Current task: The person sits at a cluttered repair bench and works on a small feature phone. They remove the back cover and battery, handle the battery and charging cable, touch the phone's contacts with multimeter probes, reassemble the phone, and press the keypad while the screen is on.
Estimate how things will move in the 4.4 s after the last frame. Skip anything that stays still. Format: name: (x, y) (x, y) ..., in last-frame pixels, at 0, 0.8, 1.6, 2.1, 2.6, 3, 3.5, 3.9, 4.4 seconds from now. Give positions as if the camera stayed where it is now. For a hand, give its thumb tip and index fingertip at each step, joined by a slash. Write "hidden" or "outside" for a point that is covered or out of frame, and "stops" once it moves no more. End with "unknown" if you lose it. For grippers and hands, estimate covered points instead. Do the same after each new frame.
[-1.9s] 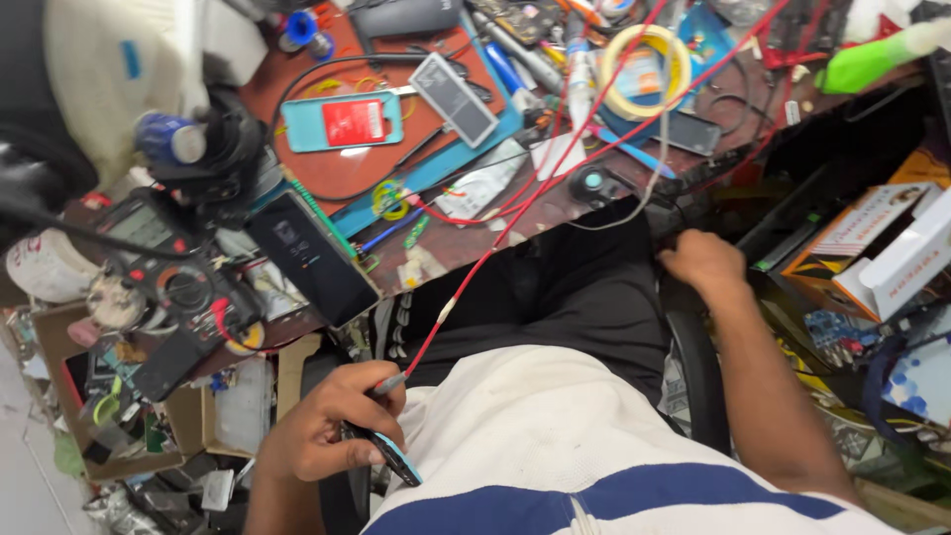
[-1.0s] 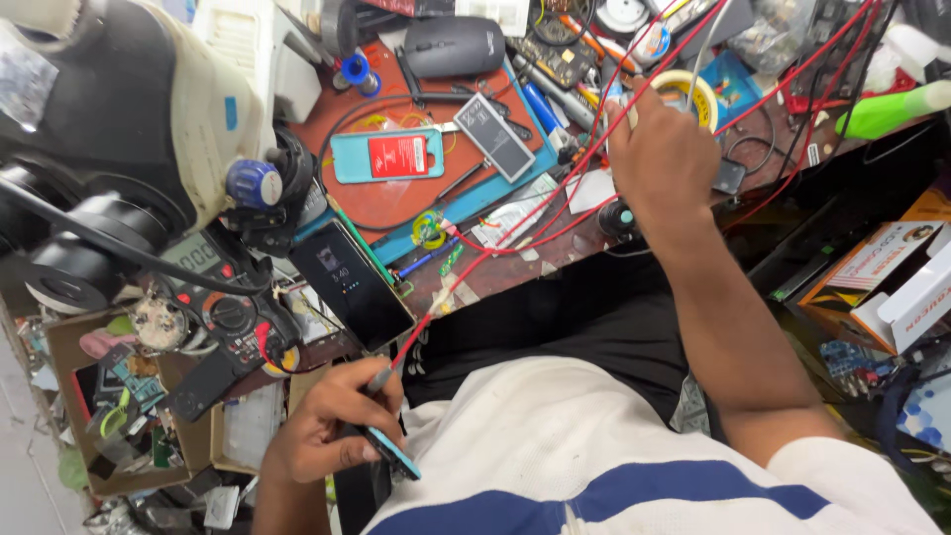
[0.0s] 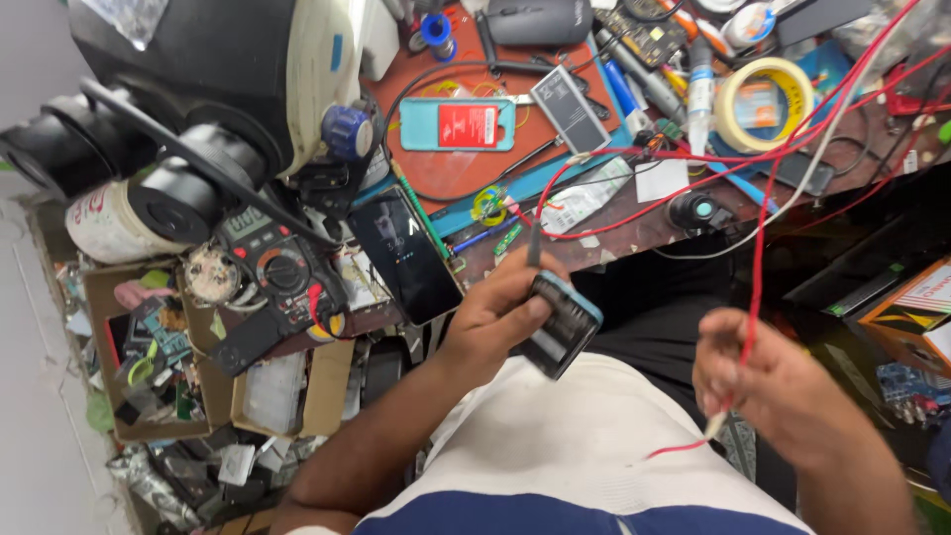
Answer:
light blue feature phone: (559, 324) (613, 351) (600, 341) (589, 322) (637, 351) (610, 306) (608, 295) (615, 300) (631, 339)
grey and red test probe: (533, 250) (579, 294) (566, 280) (557, 263) (638, 305) (915, 233) (885, 319) (715, 315) (739, 347)
red lead wire with taped tip: (718, 424) (709, 340) (664, 334) (651, 309) (756, 272) (672, 305) (679, 295) (673, 301) (676, 311)
left hand: (541, 306)/(558, 308) (601, 363)/(614, 322) (599, 333)/(604, 314) (588, 312)/(592, 302) (638, 365)/(657, 342) (604, 307)/(607, 298) (609, 290)/(619, 274) (617, 294)/(625, 269) (615, 371)/(628, 270)
right hand: (719, 367)/(704, 339) (699, 347)/(715, 338) (651, 340)/(674, 337) (624, 363)/(616, 334) (630, 299)/(613, 299) outside (883, 339)/(903, 302) (648, 314)/(691, 308) (686, 313)/(708, 324)

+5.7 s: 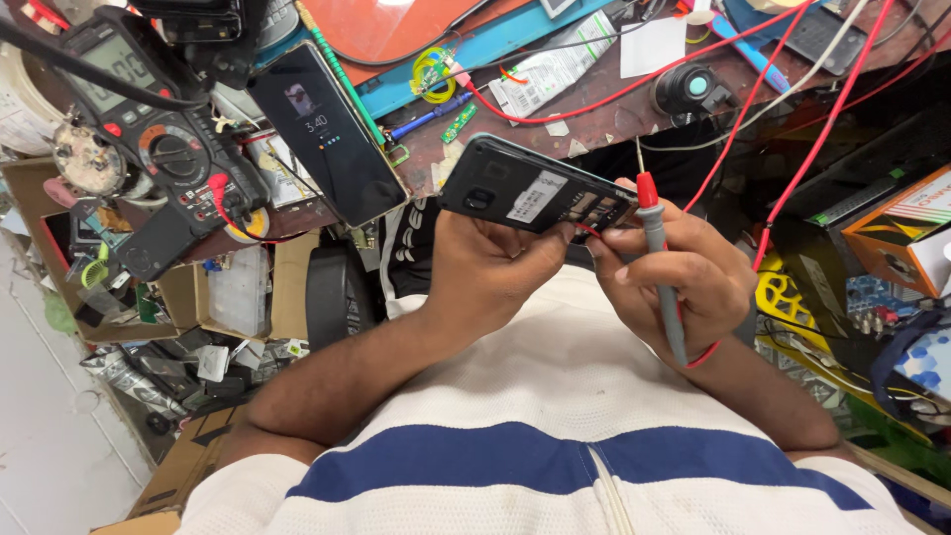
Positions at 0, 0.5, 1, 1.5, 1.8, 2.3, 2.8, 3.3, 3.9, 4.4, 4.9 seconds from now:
light blue feature phone: (535, 193) (532, 198) (538, 234) (556, 260) (563, 269) (571, 261) (572, 267) (595, 306) (604, 336) (582, 302) (465, 215)
grey and red test probe: (661, 267) (794, 273) (776, 314) (783, 328) (785, 329) (790, 292) (787, 274) (801, 301) (804, 343) (784, 325) (643, 254)
red lead wire with taped tip: (602, 235) (633, 232) (633, 208) (640, 191) (641, 196) (631, 197) (628, 197) (618, 198) (620, 213) (618, 203) (556, 156)
left hand: (566, 233)/(561, 200) (563, 244)/(551, 176) (559, 233)/(548, 197) (572, 254)/(567, 229) (577, 263)/(575, 237) (583, 258)/(582, 226) (589, 265)/(586, 232) (601, 321)/(613, 290) (595, 304)/(589, 327) (563, 297)/(545, 283) (467, 193)/(427, 178)
right hand: (593, 250)/(631, 268) (768, 286)/(760, 243) (682, 273)/(703, 257) (671, 287)/(716, 261) (673, 281)/(714, 266) (682, 262)/(724, 241) (680, 250)/(715, 230) (704, 283)/(743, 257) (699, 330)/(751, 295) (670, 292)/(711, 273) (582, 231)/(582, 232)

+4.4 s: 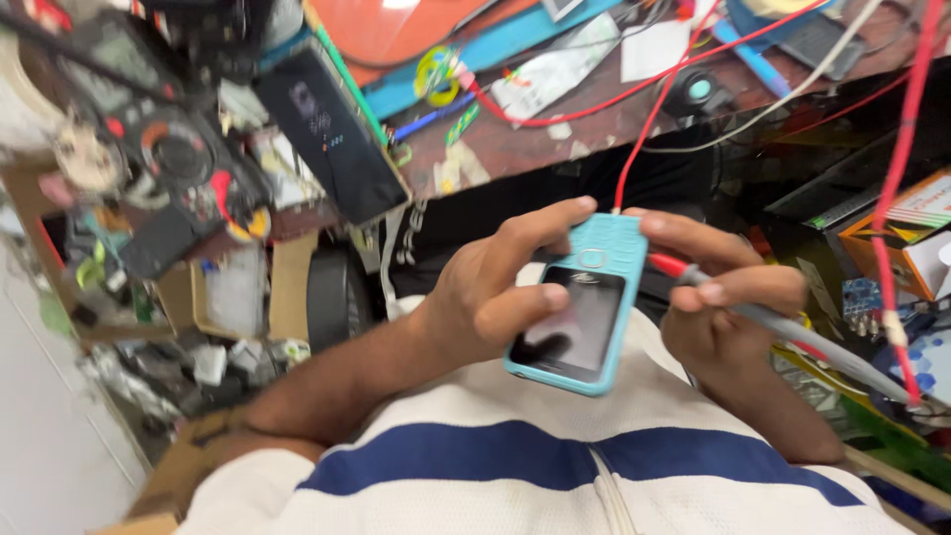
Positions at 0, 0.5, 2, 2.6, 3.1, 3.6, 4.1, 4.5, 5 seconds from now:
light blue feature phone: (582, 302) (468, 216) (651, 343) (613, 320) (583, 277) (572, 279) (573, 277) (572, 268) (574, 265)
grey and red test probe: (780, 325) (642, 255) (843, 354) (782, 325) (682, 259) (648, 258) (649, 247) (648, 238) (651, 235)
red lead wire with taped tip: (618, 205) (557, 157) (656, 217) (619, 226) (575, 212) (564, 221) (573, 213) (574, 200) (578, 198)
left hand: (564, 297)/(547, 283) (469, 194)/(430, 179) (641, 318)/(624, 354) (598, 305)/(579, 342) (562, 272)/(552, 299) (550, 282)/(543, 294) (560, 286)/(540, 290) (565, 271)/(543, 277) (564, 262)/(546, 274)
right hand: (669, 293)/(709, 274) (582, 233)/(583, 233) (733, 329)/(780, 299) (702, 303)/(736, 273) (625, 241)/(639, 221) (608, 246)/(613, 230) (605, 245)/(613, 229) (606, 236)/(612, 222) (611, 228)/(610, 221)

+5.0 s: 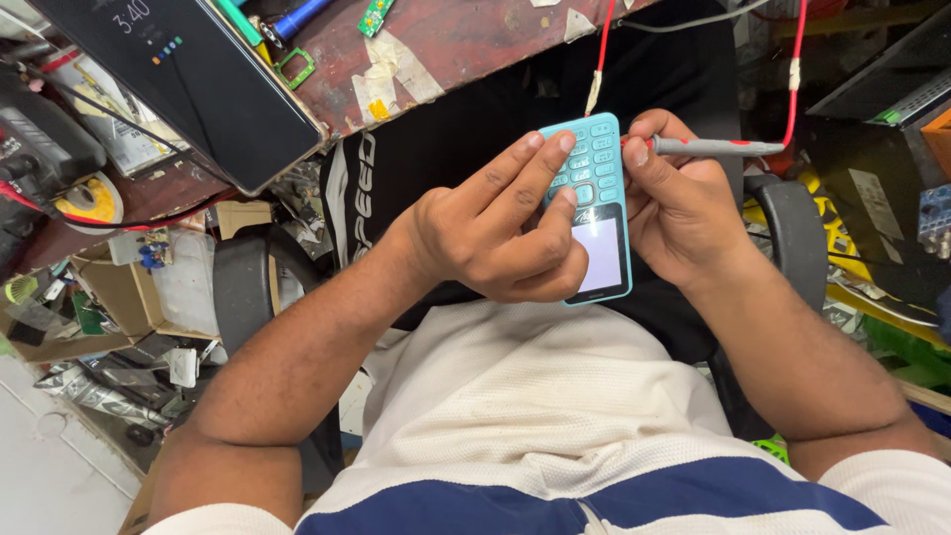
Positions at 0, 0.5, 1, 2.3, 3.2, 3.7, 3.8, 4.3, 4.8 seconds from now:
right hand: (641, 145)/(638, 135) (637, 148)/(638, 135) (633, 148)/(638, 137) (627, 143)/(628, 136) (625, 143)/(623, 139) stops

